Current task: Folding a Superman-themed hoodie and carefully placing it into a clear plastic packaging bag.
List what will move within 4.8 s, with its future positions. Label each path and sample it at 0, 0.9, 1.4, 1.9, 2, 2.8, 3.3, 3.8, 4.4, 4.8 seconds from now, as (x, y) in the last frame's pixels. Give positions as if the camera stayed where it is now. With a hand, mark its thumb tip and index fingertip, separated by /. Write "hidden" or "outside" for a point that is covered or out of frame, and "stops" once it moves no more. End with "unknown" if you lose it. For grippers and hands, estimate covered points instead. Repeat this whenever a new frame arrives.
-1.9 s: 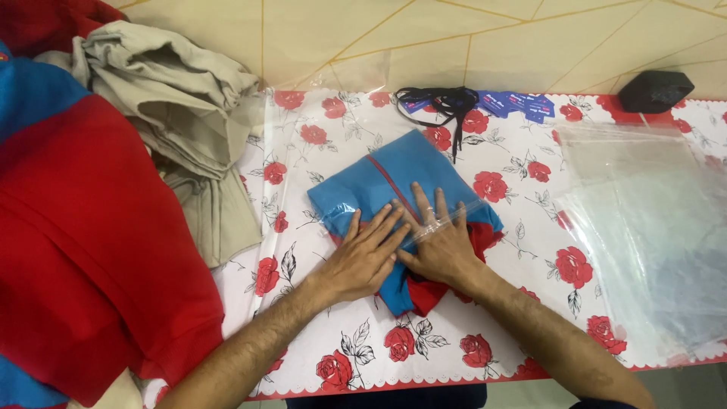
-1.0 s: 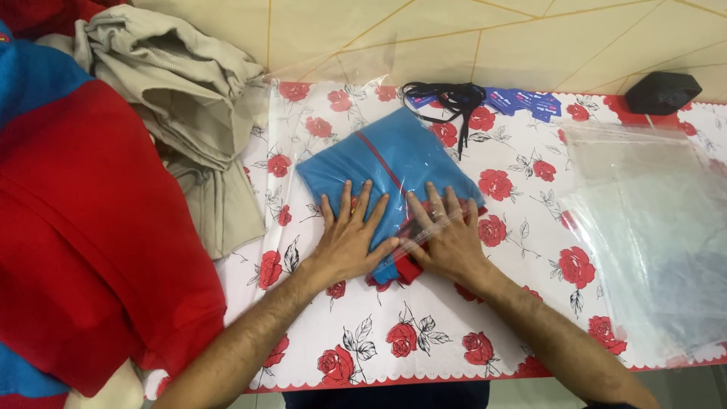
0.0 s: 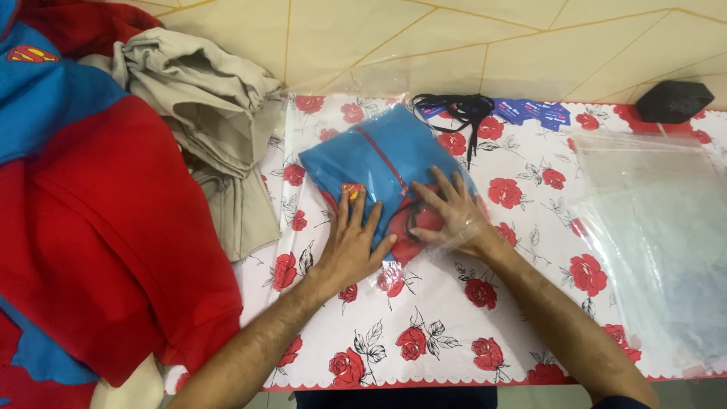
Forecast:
folded blue and red Superman hoodie: (386, 182) (418, 196) (403, 165) (402, 157) (402, 158) (404, 163) stops
clear plastic packaging bag: (384, 174) (423, 205) (416, 204) (417, 199) (416, 199) (409, 198) stops
left hand: (395, 237)/(380, 205) (412, 259)/(404, 218) (409, 261)/(400, 218) (405, 255)/(397, 217) (404, 254)/(398, 212) (400, 142)/(379, 120) (402, 147)/(383, 124) (399, 130)/(370, 113) (341, 148)/(334, 147) (337, 143)/(337, 139)
right hand: (411, 237)/(412, 184) (413, 250)/(417, 216) (401, 211)/(402, 183) (394, 199)/(401, 175) (397, 211)/(403, 178) (420, 145)/(434, 112) (418, 153)/(429, 131) (419, 120)/(434, 110) (414, 148)/(428, 124) (413, 142)/(424, 126)

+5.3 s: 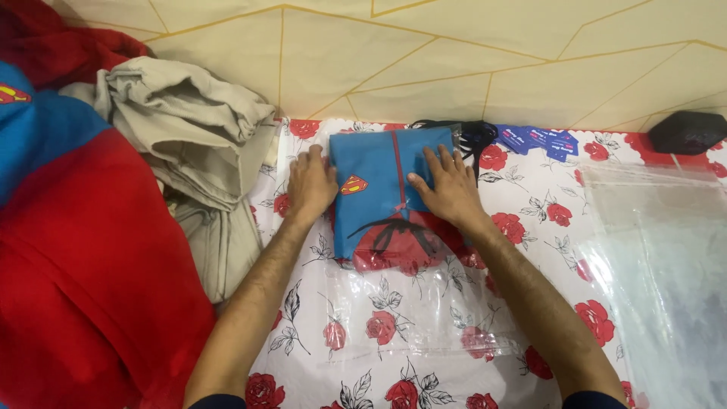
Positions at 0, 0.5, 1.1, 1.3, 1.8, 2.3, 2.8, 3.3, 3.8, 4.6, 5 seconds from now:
left hand: (332, 170)/(322, 150) (390, 154)/(367, 136) (383, 154)/(370, 146) (402, 216)/(386, 184) (403, 231)/(389, 194) (407, 251)/(393, 209) (394, 250)/(381, 209) (392, 292)/(386, 241) (390, 285)/(384, 238) (385, 286)/(378, 241) (434, 237)/(431, 199)
right hand: (407, 173)/(425, 151) (410, 144)/(428, 132) (419, 156)/(434, 135) (405, 218)/(416, 183) (410, 221)/(415, 188) (412, 237)/(418, 202) (422, 240)/(427, 205) (415, 276)/(425, 229) (408, 275)/(418, 229) (403, 285)/(410, 235) (502, 170)/(504, 161)

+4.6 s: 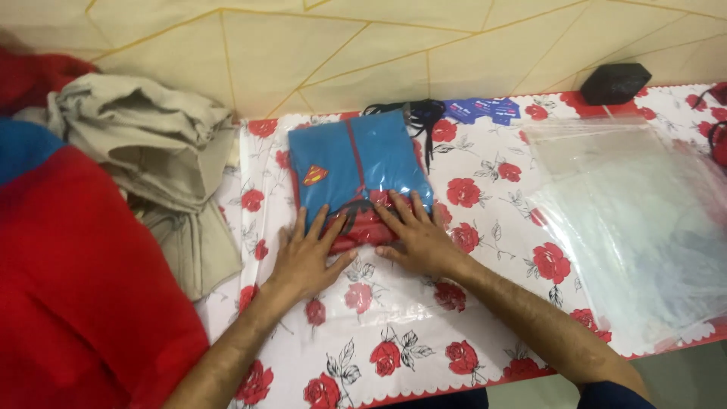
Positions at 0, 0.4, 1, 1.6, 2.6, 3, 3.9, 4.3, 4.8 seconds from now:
blue brand label card: (479, 108) (479, 108) (480, 105) (416, 129) (359, 189) (362, 182) (360, 177) (353, 176) (360, 179)
left hand: (354, 256)/(344, 217) (394, 205)/(387, 171) (403, 199)/(395, 168) (367, 151)/(363, 134) (347, 185)/(345, 197) (356, 184)/(353, 195) (361, 184)/(360, 194) (351, 181)/(349, 197) (350, 181)/(349, 194)
right hand: (372, 253)/(374, 207) (454, 140)/(455, 131) (455, 121)/(472, 113) (419, 143)/(418, 134) (377, 184)/(381, 188) (358, 194)/(362, 193) (356, 193)/(364, 195) (369, 192)/(376, 197) (359, 192)/(367, 194)

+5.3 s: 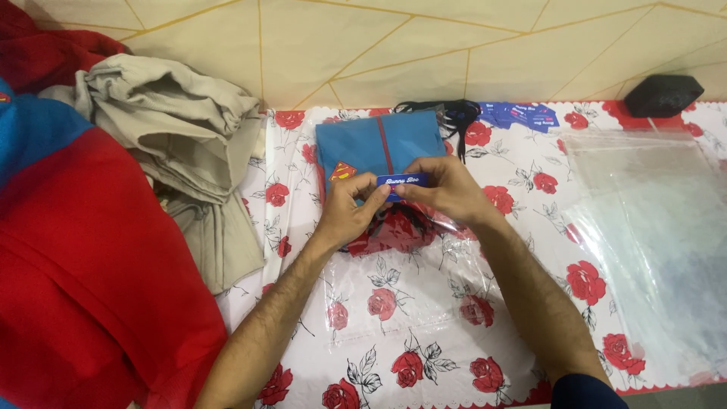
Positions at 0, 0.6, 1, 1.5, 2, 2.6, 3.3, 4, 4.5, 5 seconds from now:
clear plastic packaging bag: (393, 220) (393, 220) (393, 220) (393, 220) (397, 210) (395, 209) (390, 202) stops
blue brand label card: (401, 185) (403, 197) (399, 211) (462, 214) (466, 256) (425, 223) (391, 195) (386, 162) stops
left hand: (391, 186)/(386, 203) (392, 190)/(388, 206) (387, 196)/(383, 212) (417, 288)/(409, 267) (409, 258)/(412, 257) (429, 255)/(431, 249) (452, 275)/(451, 261) (443, 273)/(442, 263) (442, 276)/(440, 268) (442, 279)/(440, 272)
right hand: (391, 193)/(396, 189) (395, 198)/(397, 198) (406, 207)/(406, 217) (463, 217)/(455, 195) (473, 269)/(463, 245) (422, 255)/(419, 250) (391, 221)/(388, 199) (364, 190)/(385, 165) (364, 198)/(381, 168) (366, 201)/(382, 171)

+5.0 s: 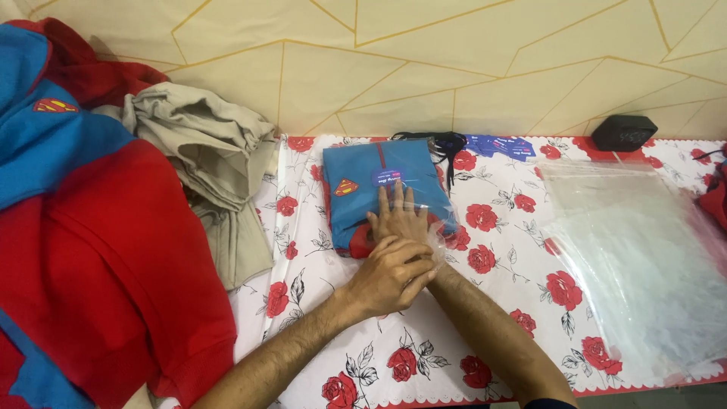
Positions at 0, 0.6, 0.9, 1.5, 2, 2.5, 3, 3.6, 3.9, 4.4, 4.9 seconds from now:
clear plastic packaging bag: (390, 211) (397, 230) (394, 228) (393, 229) (399, 231) (399, 231) (399, 231) (396, 229) stops
pile of blue label cards: (500, 147) (500, 147) (500, 147) (500, 147) (494, 149) (471, 147) (451, 143) (459, 146) stops
left hand: (435, 273)/(434, 268) (406, 218)/(405, 206) (390, 175)/(377, 158) (389, 175)/(374, 158) (390, 175)/(375, 158) (388, 175)/(373, 160) (388, 175)/(373, 159) (382, 159)/(366, 145) (381, 160)/(366, 147) (358, 157)/(350, 144) (389, 213)/(373, 186)
right hand: (368, 215)/(382, 190) (458, 323)/(461, 309) (404, 178)/(417, 158) (402, 163)/(407, 156) (502, 152)/(509, 148) (487, 142)/(492, 135) (447, 148)/(452, 142) (399, 158)/(406, 143) (394, 161)/(398, 148) (409, 160)/(416, 143) (402, 203)/(406, 178)

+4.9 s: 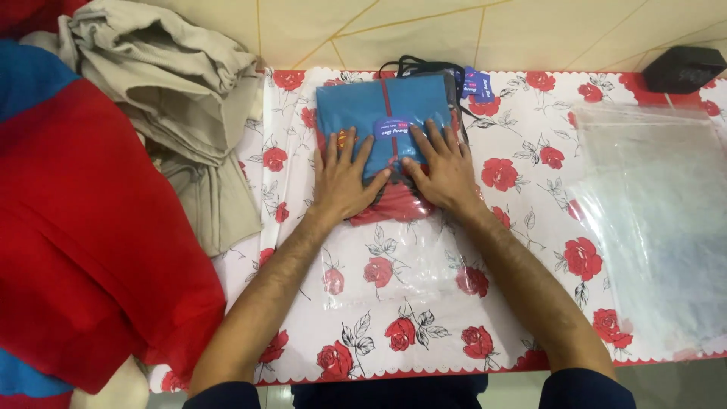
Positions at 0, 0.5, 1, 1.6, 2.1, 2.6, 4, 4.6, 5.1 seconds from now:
left hand: (389, 171)/(372, 138) (393, 211)/(378, 173) (389, 228)/(371, 185) (383, 230)/(369, 185) (389, 237)/(371, 192) (394, 245)/(386, 207) (321, 234)/(311, 205) (316, 227)/(320, 213) (321, 226)/(325, 218)
right hand: (405, 159)/(412, 128) (397, 200)/(410, 161) (400, 220)/(413, 173) (399, 219)/(412, 175) (391, 228)/(402, 186) (393, 245)/(397, 205) (480, 222)/(479, 223) (481, 214)/(483, 213) (481, 217)/(483, 207)

